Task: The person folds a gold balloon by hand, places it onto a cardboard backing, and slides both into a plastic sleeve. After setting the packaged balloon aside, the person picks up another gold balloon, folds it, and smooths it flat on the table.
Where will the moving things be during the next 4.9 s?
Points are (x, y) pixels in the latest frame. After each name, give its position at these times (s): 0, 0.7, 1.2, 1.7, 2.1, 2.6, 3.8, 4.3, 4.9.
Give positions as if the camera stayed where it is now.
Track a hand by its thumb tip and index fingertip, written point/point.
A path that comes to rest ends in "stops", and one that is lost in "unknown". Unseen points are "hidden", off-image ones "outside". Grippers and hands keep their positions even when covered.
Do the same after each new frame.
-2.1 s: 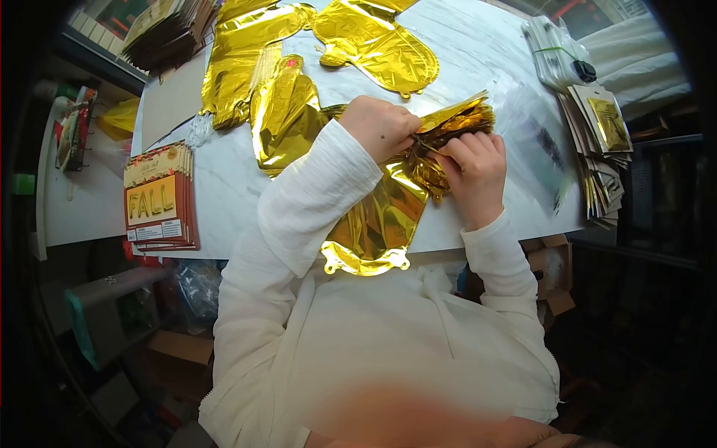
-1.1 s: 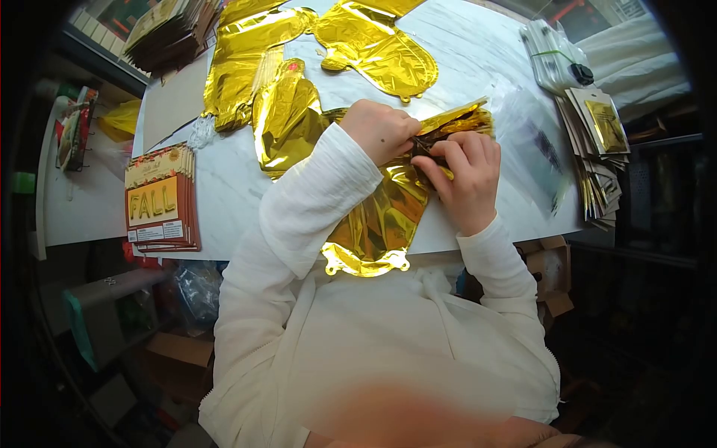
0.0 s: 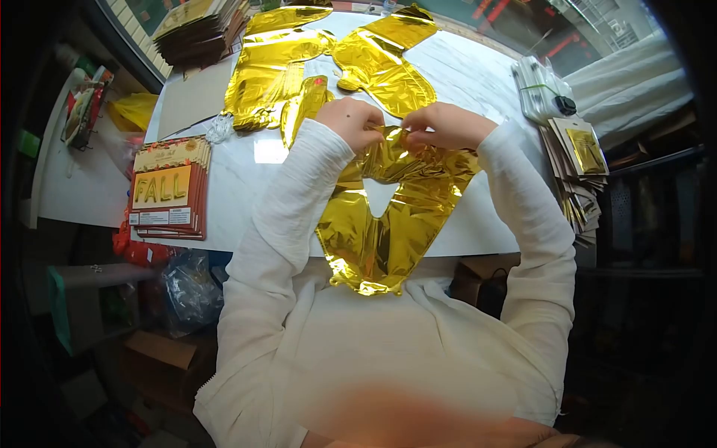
stack of gold foil letter A balloons: (398, 202) (429, 186) (482, 91) (479, 87) (491, 81) (494, 87) (489, 95) stops
gold foil letter A balloon: hidden hidden hidden hidden hidden hidden (495, 77) (498, 79) (489, 60)
left hand: (378, 138)/(378, 127) (414, 134)/(415, 126) (401, 150)/(413, 110) (398, 158)/(399, 123) (398, 158)/(398, 124) (397, 158)/(399, 123) (466, 148)/(466, 116) stops
right hand: (413, 145)/(405, 131) (463, 141)/(457, 137) (525, 56)/(522, 52) (484, 66)/(490, 60) (466, 109)/(472, 108) (470, 100)/(478, 113) (458, 84)/(463, 84) (458, 80)/(462, 88) (535, 36)/(531, 39)

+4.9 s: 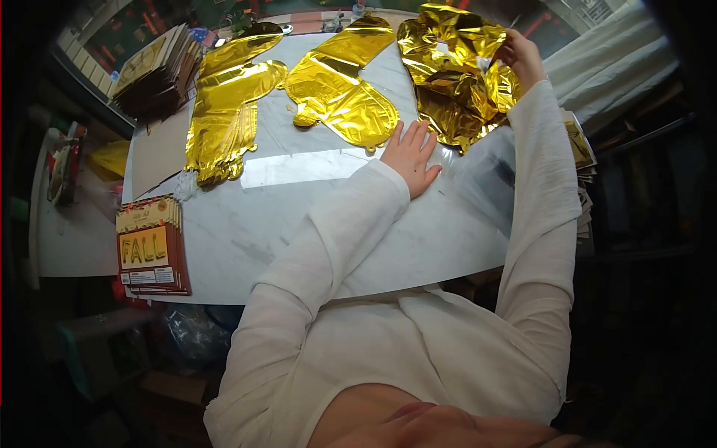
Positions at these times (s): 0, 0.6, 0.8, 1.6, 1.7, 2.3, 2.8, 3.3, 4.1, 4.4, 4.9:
gold foil letter A balloon: (454, 62) (526, 93) (331, 236) (346, 259) (344, 253) (312, 238) stops
gold foil letter L balloon: (336, 84) (336, 84) (336, 84) (336, 84) (336, 84) (336, 84) (320, 74) (318, 77) (328, 81) (411, 43) (602, 167)
left hand: (438, 168)/(433, 133) (439, 164)/(434, 131) (433, 164)/(435, 140) (280, 172)/(285, 147) (286, 186)/(293, 155) (278, 161)/(291, 140) (290, 154)/(297, 129) (292, 154)/(288, 121) (292, 155)/(301, 129) (295, 157)/(300, 128) (284, 157)/(286, 121)
right hand: (501, 27)/(497, 31) (552, 122)/(538, 93) (398, 320)/(393, 319) (361, 199)/(363, 183) (333, 167)/(336, 154) (308, 112)/(316, 113) (315, 106)/(329, 95) (304, 124)/(304, 119) (346, 79)/(339, 83) (466, 49)/(447, 38) (649, 196)/(650, 175)

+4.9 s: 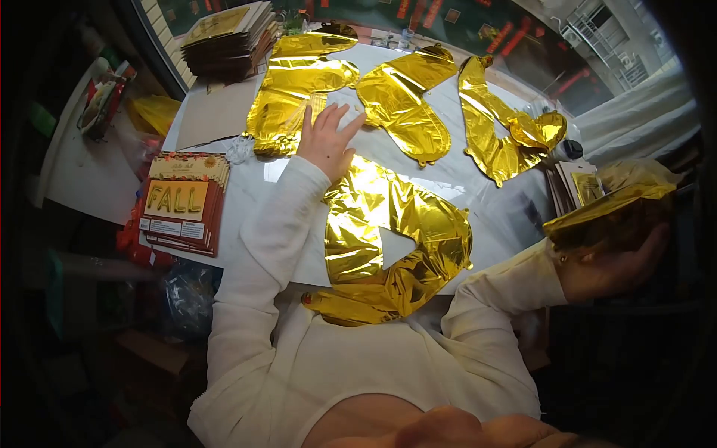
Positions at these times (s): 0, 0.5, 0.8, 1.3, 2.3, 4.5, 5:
gold foil letter A balloon: (383, 227) (387, 231) (397, 236) (417, 208) (346, 279) stops
gold foil letter L balloon: (616, 207) (621, 261) (623, 305) (620, 311) (370, 155) (395, 201) (303, 224)
left hand: (348, 149)/(361, 116) (325, 176)/(323, 160) (333, 176)/(328, 172) (362, 115)/(360, 111) (310, 167)/(304, 139) (266, 245)/(260, 203) (259, 222)/(253, 187)
right hand: (651, 230)/(653, 215) (644, 257)/(653, 241) (625, 224)/(640, 201) (617, 235)/(635, 211) (462, 141)/(475, 134) (477, 196)/(480, 186) (480, 184)/(482, 174)

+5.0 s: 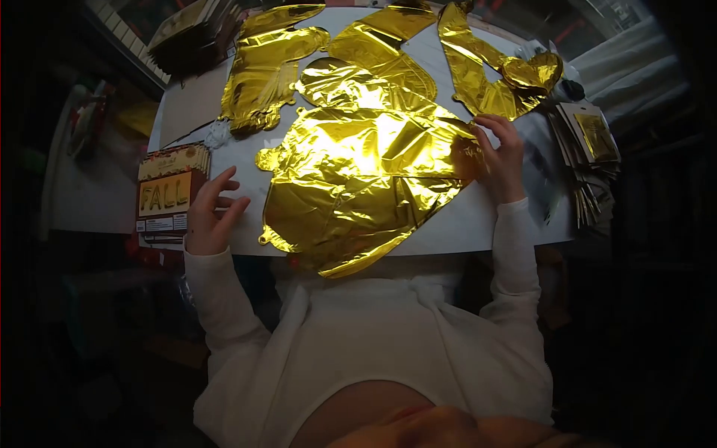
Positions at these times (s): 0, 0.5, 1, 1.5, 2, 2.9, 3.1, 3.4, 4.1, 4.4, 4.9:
gold foil letter F balloon: (266, 65) (266, 65) (266, 65) (262, 61) (265, 56) outside outside outside (435, 109) (340, 150) (449, 156)
gold foil letter F balloon: hidden hidden hidden hidden hidden (220, 58) (194, 56) (225, 91) stops
left hand: (241, 201)/(231, 167) (236, 120)/(234, 104) (220, 131)/(216, 108) (224, 132)/(220, 112) (235, 127)/(243, 111) (258, 125)/(248, 105) (259, 123)/(248, 106) (260, 120)/(248, 105) (250, 110)/(244, 96) (163, 157)/(250, 142) (264, 235)/(281, 200)
right hand: (473, 129)/(473, 118) (251, 105)/(257, 100) (245, 134)/(247, 118) (244, 124)/(248, 116) (253, 99)/(254, 91) outside outside unknown

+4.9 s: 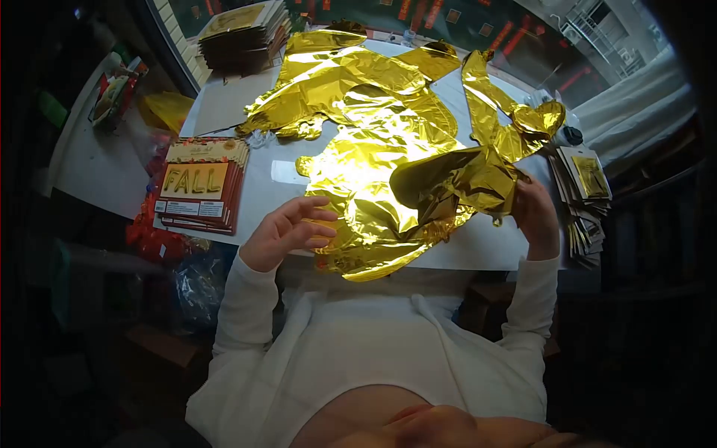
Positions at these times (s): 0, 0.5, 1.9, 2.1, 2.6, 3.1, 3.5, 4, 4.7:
gold foil letter L balloon: (361, 185) (361, 185) (361, 185) hidden hidden hidden hidden hidden (365, 207)
gold foil letter F balloon: (465, 185) (507, 284) (418, 229) (389, 178) (393, 192) (377, 190) (376, 189) (380, 188) (386, 193)
left hand: (311, 226)/(325, 200) (382, 315)/(405, 208) (323, 228)/(319, 166) (322, 150)/(313, 111) (328, 155)/(313, 117) (303, 168)/(313, 142) (304, 166)/(311, 145) (314, 209)/(322, 173) (338, 255)/(346, 245)
right hand: (517, 182)/(501, 173) (583, 258)/(569, 249) (582, 192)/(579, 184) (511, 165)/(508, 166) (493, 169)/(496, 170) (430, 191)/(422, 168) (431, 189)/(423, 167) (418, 245)/(415, 197) (417, 249)/(412, 227)

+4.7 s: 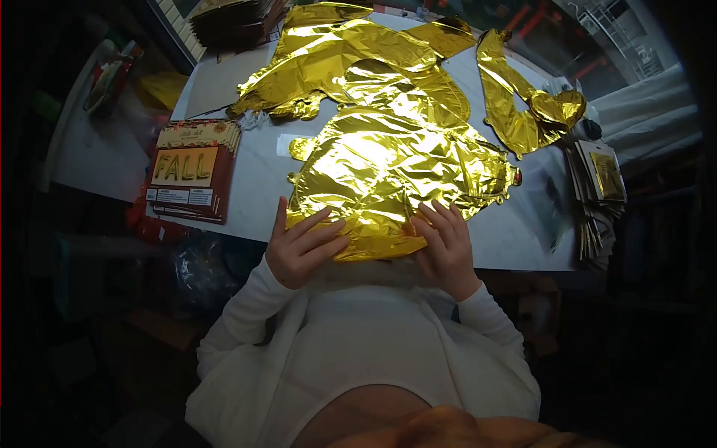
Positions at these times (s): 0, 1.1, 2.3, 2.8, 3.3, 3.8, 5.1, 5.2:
gold foil letter A balloon: (375, 241) (379, 277) (390, 188) (392, 188) (398, 187) stops
gold foil letter L balloon: (364, 196) (375, 219) (391, 184) (394, 184) (403, 182) (409, 180) stops
gold foil letter F balloon: (387, 185) (393, 201) (398, 182) (400, 181) (406, 179) stops
left hand: (333, 249)/(341, 239) (315, 250)/(326, 233) (310, 205)/(276, 151) (308, 184)/(301, 160) (404, 264)/(402, 208) (405, 265)/(401, 209) (350, 203)/(321, 159) (348, 208)/(321, 166)
right hand: (419, 244)/(415, 221) (451, 252)/(443, 244) (446, 202)/(450, 207) (445, 201)/(451, 203) (447, 205)/(451, 202) (474, 217)/(478, 199) (444, 214)/(432, 185) (445, 214)/(433, 183)

